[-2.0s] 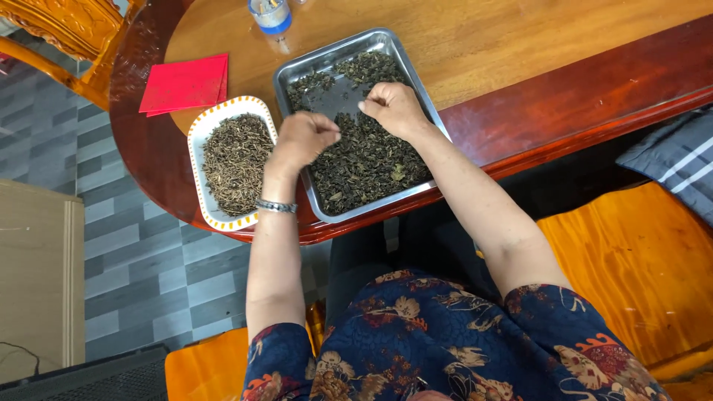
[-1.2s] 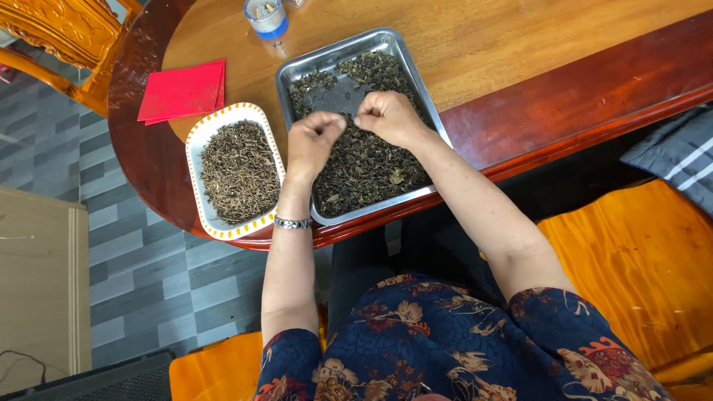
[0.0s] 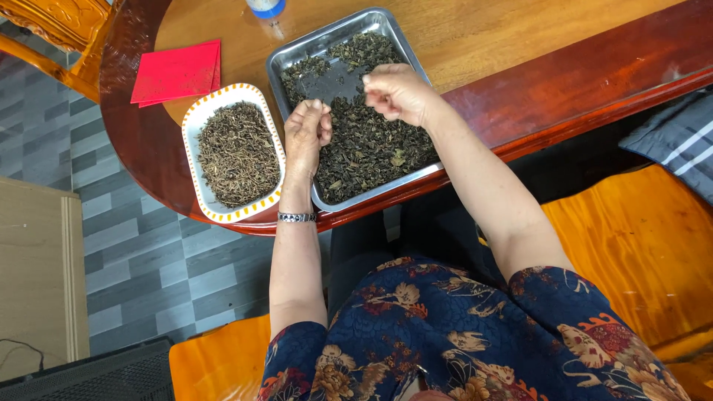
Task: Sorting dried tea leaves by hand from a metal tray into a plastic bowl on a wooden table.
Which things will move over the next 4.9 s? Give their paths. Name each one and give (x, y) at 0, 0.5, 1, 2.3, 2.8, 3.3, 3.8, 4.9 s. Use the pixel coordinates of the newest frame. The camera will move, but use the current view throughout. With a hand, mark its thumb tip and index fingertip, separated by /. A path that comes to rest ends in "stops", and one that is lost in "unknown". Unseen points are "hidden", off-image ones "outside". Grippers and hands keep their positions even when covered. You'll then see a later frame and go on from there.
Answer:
dark dried tea leaves: (359, 139) (358, 148) (358, 145) (369, 142) (373, 139) stops
left hand: (320, 102)/(328, 110) (333, 113)/(326, 111) (325, 120)/(326, 108) (366, 112)/(353, 93) (362, 122)/(360, 116) (364, 124)/(361, 122) (361, 127)/(359, 123) (366, 111)/(364, 107)
right hand: (361, 81)/(368, 90) (355, 134)/(348, 120) (362, 106)/(356, 101) (371, 74)/(374, 66) (374, 75)/(368, 91) (380, 62)/(372, 43) (364, 89)/(363, 84) (347, 101)/(353, 101)

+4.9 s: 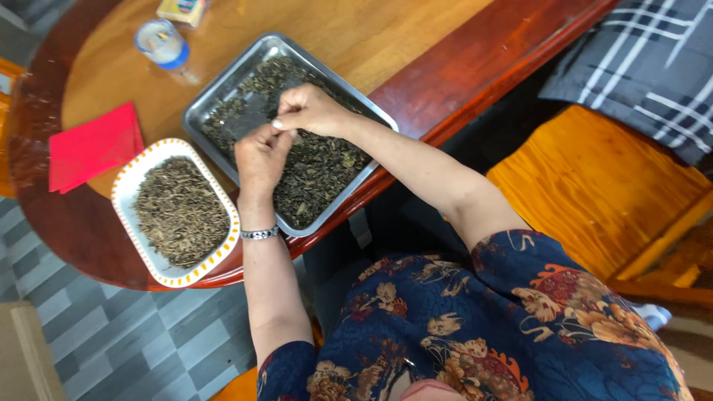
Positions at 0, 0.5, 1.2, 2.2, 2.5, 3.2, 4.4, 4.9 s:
left hand: (294, 133)/(291, 129) (287, 130)/(290, 131) (309, 140)/(296, 127) (296, 142)/(288, 137) (311, 147)/(289, 127) (310, 151)/(291, 133) (308, 152)/(291, 137) (302, 151)/(291, 139)
right hand: (272, 129)/(279, 127) (278, 108)/(287, 114) (299, 89)/(292, 85) (297, 93)/(289, 90) stops

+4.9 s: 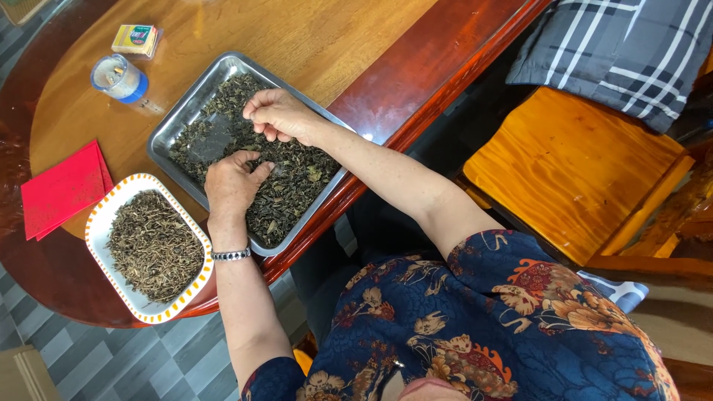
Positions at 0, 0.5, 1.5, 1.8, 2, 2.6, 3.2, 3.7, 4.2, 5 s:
left hand: (272, 167)/(260, 156) (273, 168)/(259, 157) (268, 162)/(255, 154) (235, 145)/(229, 141) (225, 142)/(213, 132) (218, 142)/(228, 141) (242, 153)/(241, 143) (245, 155)/(246, 147) (234, 157)/(238, 147) (255, 163)/(253, 158)
right hand: (253, 117)/(246, 115) (253, 118)/(247, 115) (252, 120)/(245, 118) (252, 132)/(252, 135) (255, 142)/(256, 145) (257, 131)/(256, 131) (255, 153)/(247, 143) (255, 138)/(250, 139) (264, 128)/(252, 116) (273, 151)/(264, 151)

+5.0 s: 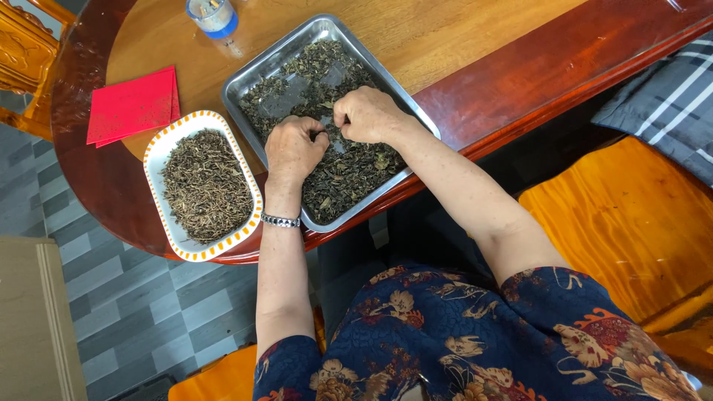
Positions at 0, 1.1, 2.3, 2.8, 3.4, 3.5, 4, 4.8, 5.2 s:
left hand: (323, 136)/(322, 130) (308, 108)/(309, 118) (295, 104)/(301, 108) (299, 105)/(303, 106) (311, 115)/(309, 110) (311, 113)/(308, 110) (307, 110)/(304, 106) (295, 103)/(296, 101) (292, 101)/(294, 101)
right hand: (343, 129)/(334, 126) (331, 101)/(333, 104) (323, 124)/(314, 126) (338, 98)/(333, 97) (334, 141)/(335, 145) (328, 139)/(334, 149) (330, 132)/(332, 132) (315, 132)/(310, 133) (319, 124)/(323, 130)

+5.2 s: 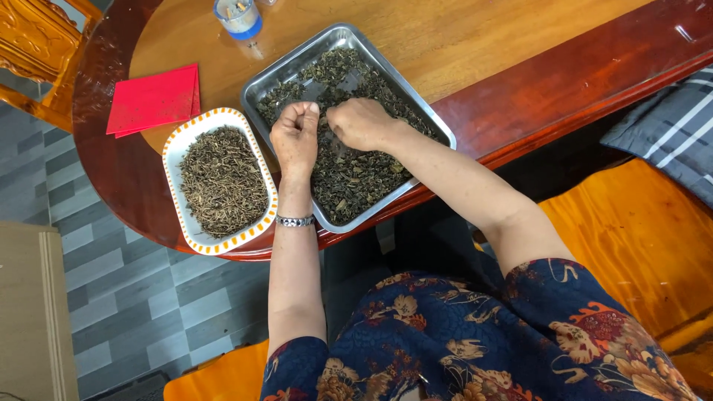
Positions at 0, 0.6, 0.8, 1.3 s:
left hand: (313, 104)/(314, 104) (327, 116)/(326, 113) (323, 114)/(322, 111) (314, 107)/(314, 104)
right hand: (336, 128)/(340, 134) (356, 116)/(362, 120) (344, 96)/(349, 107) (332, 131)/(324, 127)

